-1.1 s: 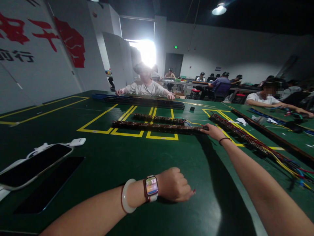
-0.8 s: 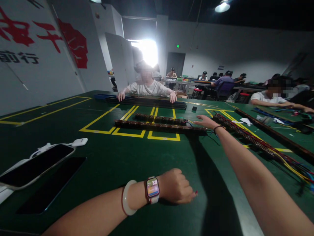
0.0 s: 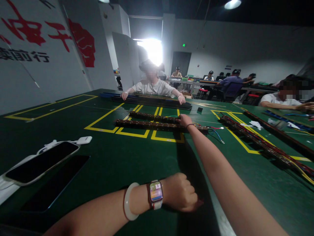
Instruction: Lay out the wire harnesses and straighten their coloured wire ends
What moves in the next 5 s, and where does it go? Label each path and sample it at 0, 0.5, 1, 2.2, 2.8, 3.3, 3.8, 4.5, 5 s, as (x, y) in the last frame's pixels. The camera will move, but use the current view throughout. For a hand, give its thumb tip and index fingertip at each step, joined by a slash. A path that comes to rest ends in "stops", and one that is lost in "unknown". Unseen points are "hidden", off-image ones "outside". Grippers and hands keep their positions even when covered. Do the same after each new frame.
dark wire harness with yellow leads: (247, 136) (247, 136) (247, 136) (257, 139) (277, 146) (267, 149) (248, 156) (133, 146) (133, 148)
left hand: (201, 205)/(188, 199) (201, 206)/(189, 200) (200, 207)/(188, 200) (199, 203)/(188, 199) (200, 204)/(188, 199) (201, 212)/(189, 205) (203, 231)/(187, 222) (202, 219)/(189, 209) (202, 183)/(198, 204)
right hand: (174, 119)/(179, 118) (168, 130)/(173, 125) (170, 125)/(177, 121) (278, 162)/(298, 168) outside unknown

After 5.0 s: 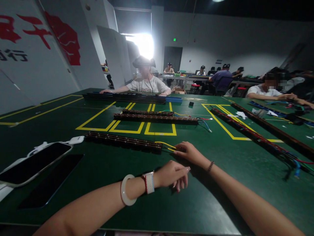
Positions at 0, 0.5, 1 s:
left hand: (189, 167)/(187, 185) (175, 148)/(183, 155) (173, 149)/(174, 153)
right hand: (174, 153)/(174, 149) (177, 151)/(176, 152) (172, 162)/(173, 159)

